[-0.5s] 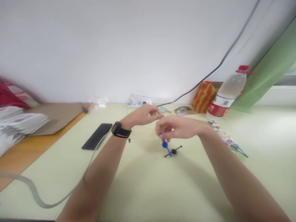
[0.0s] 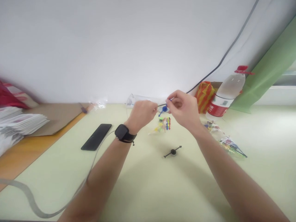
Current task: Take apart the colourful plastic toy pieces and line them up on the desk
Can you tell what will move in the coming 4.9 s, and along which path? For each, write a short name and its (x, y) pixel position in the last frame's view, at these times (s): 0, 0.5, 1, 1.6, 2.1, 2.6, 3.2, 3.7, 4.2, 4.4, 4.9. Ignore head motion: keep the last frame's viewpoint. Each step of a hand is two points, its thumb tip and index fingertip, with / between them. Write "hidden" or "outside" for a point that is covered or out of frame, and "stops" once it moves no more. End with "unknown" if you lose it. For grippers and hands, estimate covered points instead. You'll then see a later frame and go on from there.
blue plastic arrow spinner: (165, 109) (155, 119) hidden hidden (152, 126) (152, 126) hidden hidden hidden hidden hidden
left hand: (156, 110)/(155, 113) (155, 109)/(155, 113) (156, 112)/(155, 115) (157, 112)/(158, 114) (157, 109)/(161, 107) (158, 110)/(162, 113) (157, 111)/(162, 113) (154, 112)/(162, 115) (154, 115)/(161, 118) (153, 116)/(161, 118) (156, 118)/(167, 122)
right hand: (168, 101)/(168, 103) (161, 116)/(158, 116) (134, 137)/(128, 126) (130, 147)/(123, 130) (171, 162)/(165, 155) (168, 154)/(165, 155) (165, 152)/(161, 153) (164, 153)/(160, 154) (163, 151)/(155, 152) stops

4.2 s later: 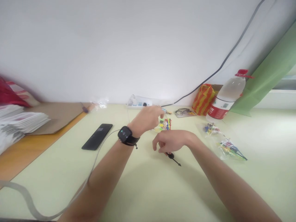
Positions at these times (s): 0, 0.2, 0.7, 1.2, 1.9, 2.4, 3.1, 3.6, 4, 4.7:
clear plastic bag of colourful toy pieces: (159, 126) (159, 126) (160, 126) (162, 134) (161, 132) (162, 132) (162, 132) (161, 131) (163, 130) (163, 135)
blue plastic arrow spinner: hidden hidden hidden (158, 139) (157, 137) (157, 136) (156, 136) (156, 134) (156, 132) (158, 140)
black plastic arrow spinner: (171, 156) (172, 156) (175, 158) (171, 114) (165, 121) (164, 122) (160, 128) (159, 129) (159, 128) (160, 136)
left hand: (155, 116)/(162, 120) (154, 117)/(162, 120) (157, 120)/(168, 124) (158, 122)/(163, 126) (162, 124)/(161, 127) (159, 125)/(159, 128) (159, 124)/(158, 127) (158, 122)/(154, 124) (157, 105)/(157, 100) (160, 124)/(158, 124)
right hand: (164, 152)/(156, 153) (163, 152)/(155, 153) (165, 154)/(156, 154) (172, 101)/(172, 104) (170, 120)/(166, 121) (172, 121)/(164, 122) (167, 122)/(159, 122) (169, 124)/(170, 126) (169, 120)/(168, 123) (172, 127)/(168, 129)

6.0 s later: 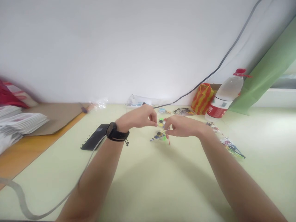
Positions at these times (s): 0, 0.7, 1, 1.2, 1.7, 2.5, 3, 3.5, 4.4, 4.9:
clear plastic bag of colourful toy pieces: (160, 133) (162, 131) (163, 129) (166, 128) (167, 152) (165, 153) (167, 161) (165, 153) (168, 160) (163, 155)
blue plastic arrow spinner: (156, 137) (156, 134) (155, 130) (157, 131) (157, 139) (158, 154) (162, 162) (159, 154) (163, 162) (156, 157)
black plastic arrow spinner: (159, 133) (158, 130) hidden hidden hidden (160, 148) (165, 157) (162, 150) (166, 156) (159, 153)
left hand: (157, 125)/(156, 127) (156, 124)/(163, 108) (168, 130)/(171, 126) (174, 130)/(174, 127) (173, 149)/(172, 144) (165, 139)/(166, 142) (169, 144)/(170, 149) (168, 143)/(167, 141) (166, 142)/(164, 145) (161, 136)/(158, 138)
right hand: (169, 134)/(168, 136) (167, 130)/(169, 131) (168, 120)/(169, 119) (176, 108)/(175, 101) (173, 135)/(175, 121) (172, 141)/(174, 144) (172, 148)/(175, 148) (173, 142)/(175, 142) (177, 148)/(175, 145) (173, 139)/(171, 138)

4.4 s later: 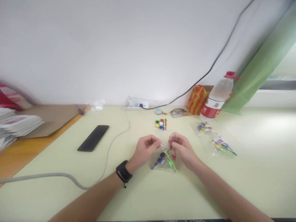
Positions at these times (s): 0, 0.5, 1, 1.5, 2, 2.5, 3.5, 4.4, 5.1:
clear plastic bag of colourful toy pieces: (164, 158) (159, 154) (160, 153) (160, 155) (161, 152) (159, 155) (162, 156) (162, 156) (159, 155)
blue plastic arrow spinner: (160, 160) (153, 156) (154, 156) (153, 158) (155, 155) (153, 158) (157, 160) (156, 158) (153, 159)
black plastic arrow spinner: (162, 155) (156, 152) (156, 151) (156, 153) (157, 151) (156, 153) (159, 155) (158, 153) (156, 154)
left hand: (162, 141)/(161, 144) (157, 136)/(154, 137) (154, 133)/(152, 138) (156, 137)/(156, 133) (151, 134)/(154, 136) (160, 138)/(159, 137) (154, 135)/(157, 139) (156, 138)/(157, 136) (156, 134)/(154, 138)
right hand: (172, 147)/(170, 143) (169, 138)/(167, 138) (171, 136)/(169, 138) (172, 137)/(168, 136) (175, 138)/(170, 139) (174, 135)/(170, 134) (172, 139)/(173, 145) (171, 140)/(169, 142) (169, 145)/(166, 135)

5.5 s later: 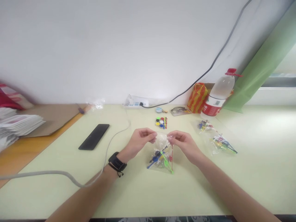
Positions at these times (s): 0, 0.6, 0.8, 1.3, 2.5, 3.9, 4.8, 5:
clear plastic bag of colourful toy pieces: (161, 155) (162, 154) (162, 154) (161, 151) (161, 149) (161, 148) (160, 152) (161, 153)
blue plastic arrow spinner: (155, 159) (156, 157) (156, 157) (155, 154) (155, 150) (156, 149) (155, 151) (155, 153)
black plastic arrow spinner: (158, 154) (159, 152) (158, 152) (157, 150) (157, 146) (158, 144) (157, 146) (157, 148)
left hand: (157, 135)/(156, 137) (157, 137)/(157, 136) (157, 137)/(156, 137) (154, 135)/(155, 134) (153, 134)/(156, 133) (156, 136)/(156, 137) (159, 139)/(159, 141) (161, 140)/(162, 143)
right hand: (168, 138)/(167, 137) (171, 135)/(170, 137) (171, 135)/(170, 137) (173, 137)/(170, 137) (173, 136)/(170, 135) (171, 136)/(168, 137) (167, 139)/(166, 143) (167, 140)/(166, 144)

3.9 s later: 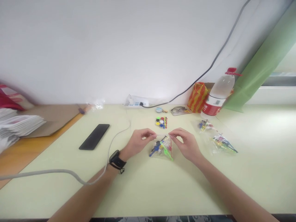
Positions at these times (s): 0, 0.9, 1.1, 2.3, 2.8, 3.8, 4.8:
clear plastic bag of colourful toy pieces: (161, 148) (160, 152) (161, 153) (164, 157) (168, 152) (174, 136) (195, 131)
blue plastic arrow spinner: (156, 149) (155, 150) (156, 153) (158, 158) (161, 150) hidden hidden
black plastic arrow spinner: (158, 144) (157, 146) (157, 148) (160, 152) hidden hidden hidden
left hand: (157, 136)/(156, 137) (159, 138)/(159, 140) (161, 140)/(162, 143) (160, 144)/(152, 145) (164, 145)/(166, 145) (161, 140)/(162, 140) (163, 146)/(164, 145)
right hand: (171, 136)/(168, 137) (167, 139)/(166, 143) (167, 140)/(167, 144) (169, 142)/(174, 149) (171, 136)/(170, 141) (171, 143)/(170, 149) unknown

